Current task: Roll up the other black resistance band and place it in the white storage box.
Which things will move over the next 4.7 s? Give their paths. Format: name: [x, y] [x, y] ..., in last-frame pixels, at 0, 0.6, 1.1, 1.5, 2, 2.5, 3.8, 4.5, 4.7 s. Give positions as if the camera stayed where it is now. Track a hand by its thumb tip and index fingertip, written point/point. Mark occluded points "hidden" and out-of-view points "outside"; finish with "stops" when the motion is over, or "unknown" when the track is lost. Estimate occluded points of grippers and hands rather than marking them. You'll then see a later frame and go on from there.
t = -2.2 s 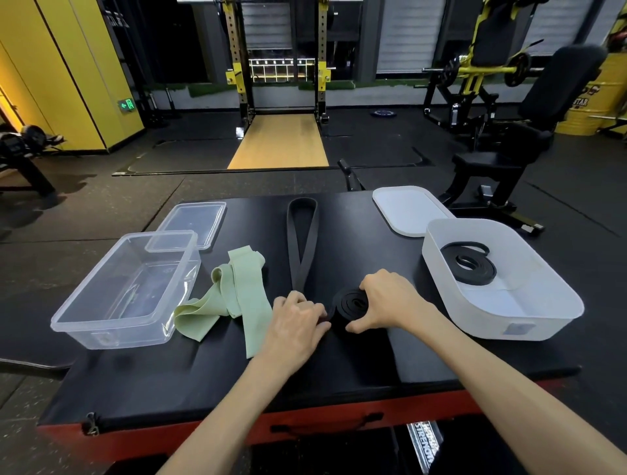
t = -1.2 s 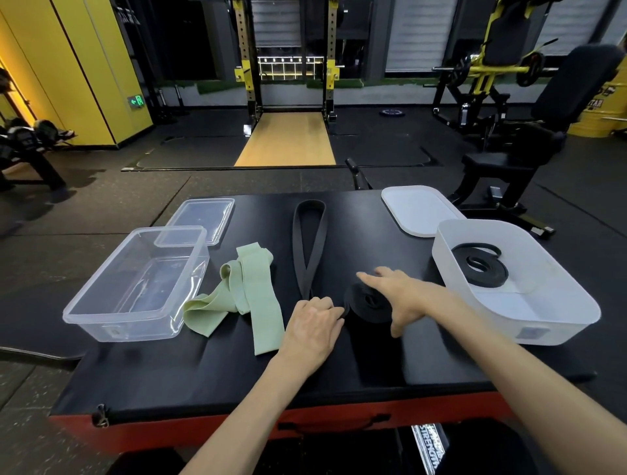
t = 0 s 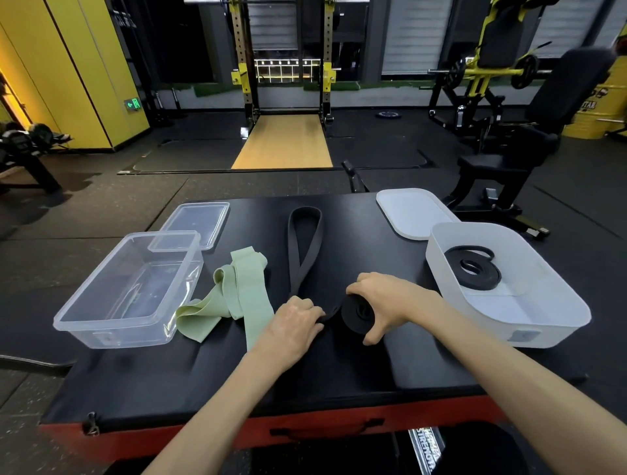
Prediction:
left hand: [323, 324]/[323, 311] [344, 320]/[334, 311] [344, 328]/[334, 320] [339, 337]/[332, 333] [328, 341]/[317, 345] [335, 330]/[330, 338] [346, 316]/[336, 320] [336, 332]/[331, 325] [336, 332]/[327, 330]
right hand: [365, 343]/[358, 301] [360, 338]/[382, 304] [347, 324]/[380, 300] [380, 349]/[350, 285] [374, 339]/[351, 294] [357, 330]/[375, 300] [379, 343]/[347, 293] [368, 338]/[367, 293] [363, 333]/[382, 301]

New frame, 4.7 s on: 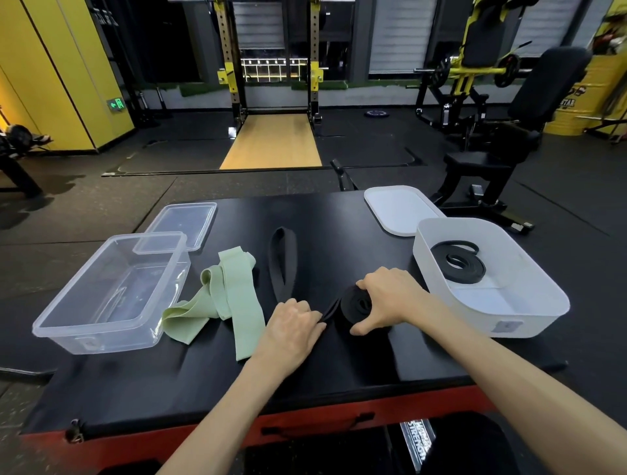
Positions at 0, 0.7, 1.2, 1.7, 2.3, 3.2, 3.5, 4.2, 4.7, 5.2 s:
left hand: [325, 329]/[317, 327] [333, 320]/[327, 326] [332, 312]/[324, 316] [324, 317]/[316, 324] [335, 303]/[328, 308] [329, 309]/[321, 311] [337, 306]/[329, 312] [324, 304]/[325, 312] [327, 307]/[326, 313] [336, 307]/[326, 309]
right hand: [352, 329]/[370, 297] [382, 344]/[355, 271] [364, 336]/[355, 294] [358, 329]/[370, 298] [344, 318]/[377, 298] [364, 332]/[364, 292] [359, 329]/[377, 300] [348, 322]/[376, 299] [347, 320]/[375, 299] [344, 315]/[371, 297]

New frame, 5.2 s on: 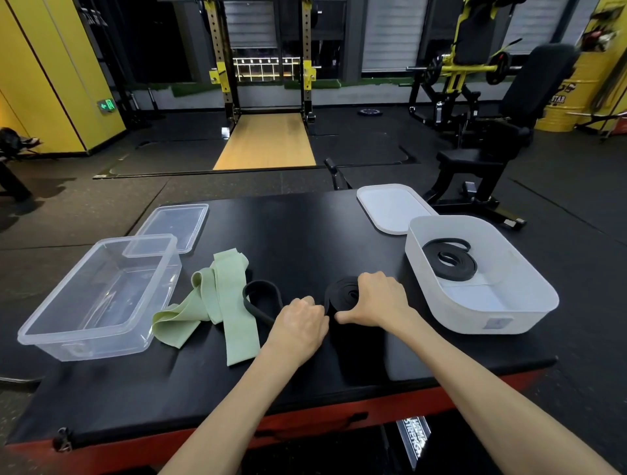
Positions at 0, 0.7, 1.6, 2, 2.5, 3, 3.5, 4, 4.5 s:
left hand: [328, 307]/[318, 310] [317, 309]/[310, 310] [325, 304]/[317, 308] [323, 300]/[319, 307] [322, 310]/[315, 311] [326, 303]/[317, 305] [316, 309]/[310, 315] [322, 306]/[313, 313] [313, 318]/[310, 314]
right hand: [336, 315]/[363, 297] [348, 321]/[356, 294] [349, 326]/[343, 274] [342, 321]/[359, 300] [346, 328]/[345, 279] [332, 319]/[351, 293] [351, 332]/[348, 274] [334, 323]/[350, 284] [341, 327]/[347, 277]

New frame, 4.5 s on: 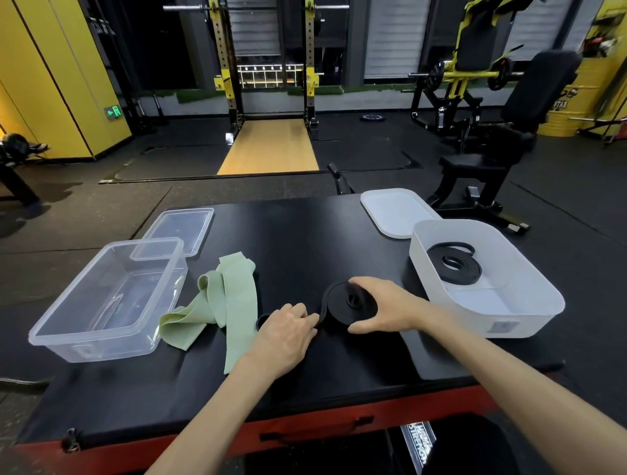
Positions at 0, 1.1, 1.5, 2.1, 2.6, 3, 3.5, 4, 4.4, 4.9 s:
wide black resistance band: [349, 303] [347, 305] [347, 303] [351, 306] [357, 308] [353, 308] [346, 308] [351, 310] [350, 311] [355, 314]
left hand: [318, 321]/[316, 317] [322, 314]/[315, 319] [327, 310]/[321, 317] [323, 314]/[320, 318] [330, 325]/[321, 320] [322, 322]/[316, 323] [329, 317]/[320, 313] [329, 325]/[319, 321] [337, 328]/[327, 310] [342, 333]/[327, 315]
right hand: [347, 330]/[351, 280] [346, 334]/[345, 281] [337, 329]/[357, 298] [345, 335]/[354, 287] [355, 341]/[357, 289] [346, 336]/[357, 291] [340, 336]/[359, 311] [349, 339]/[354, 295] [343, 339]/[362, 306] [353, 346]/[362, 300]

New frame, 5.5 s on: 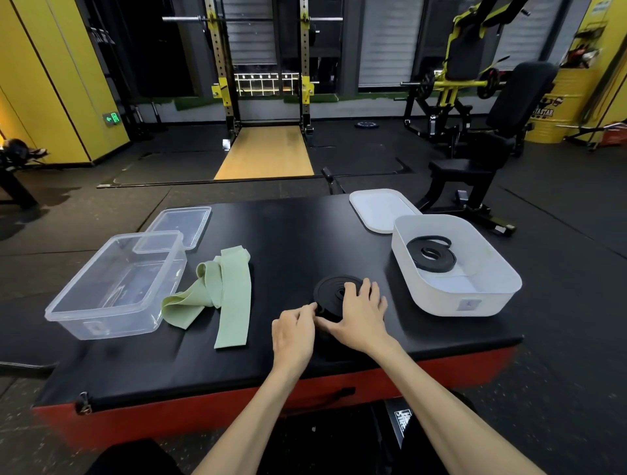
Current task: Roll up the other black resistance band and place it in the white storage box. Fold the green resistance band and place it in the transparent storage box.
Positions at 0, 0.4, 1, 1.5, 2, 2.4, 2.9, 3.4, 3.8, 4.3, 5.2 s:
wide black resistance band: [335, 295] [335, 294] [337, 294] [352, 274] [448, 255] [450, 270] [456, 274] stops
left hand: [307, 306]/[322, 314] [311, 302]/[318, 325] [301, 308]/[305, 294] [316, 310]/[311, 288] [310, 299]/[309, 283] [308, 299]/[308, 282] [308, 298]/[309, 283] [308, 298]/[309, 283] [307, 299]/[309, 282] [305, 299]/[307, 293] [223, 283]/[228, 273]
right hand: [311, 314]/[350, 284] [312, 310]/[349, 287] [323, 313]/[349, 284] [344, 300]/[356, 259] [450, 280]/[444, 244] [459, 292]/[444, 264] [476, 301]/[447, 258] [469, 308]/[443, 265] [469, 306]/[442, 265] [442, 262]/[440, 252] [259, 287]/[250, 280]

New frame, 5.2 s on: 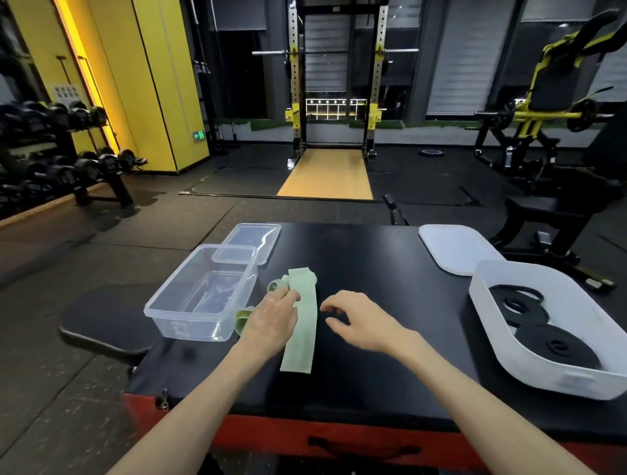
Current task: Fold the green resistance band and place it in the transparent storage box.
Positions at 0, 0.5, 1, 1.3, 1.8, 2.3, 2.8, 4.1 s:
light green resistance band: [279, 286] [283, 286] [286, 247] [304, 231] [352, 235] [373, 258] [409, 261] [408, 255]
left hand: [292, 305]/[297, 295] [279, 298]/[282, 290] [269, 243]/[278, 224] [290, 224]/[298, 204] [343, 235]/[336, 220] [379, 251]/[364, 240] [413, 209]/[421, 194] [415, 197]/[418, 195]
right hand: [330, 316]/[320, 307] [320, 317]/[312, 309] [326, 289]/[316, 282] [328, 271]/[322, 258] [374, 246]/[359, 236] [407, 245]/[403, 221] [422, 200]/[418, 196] [418, 201]/[417, 186]

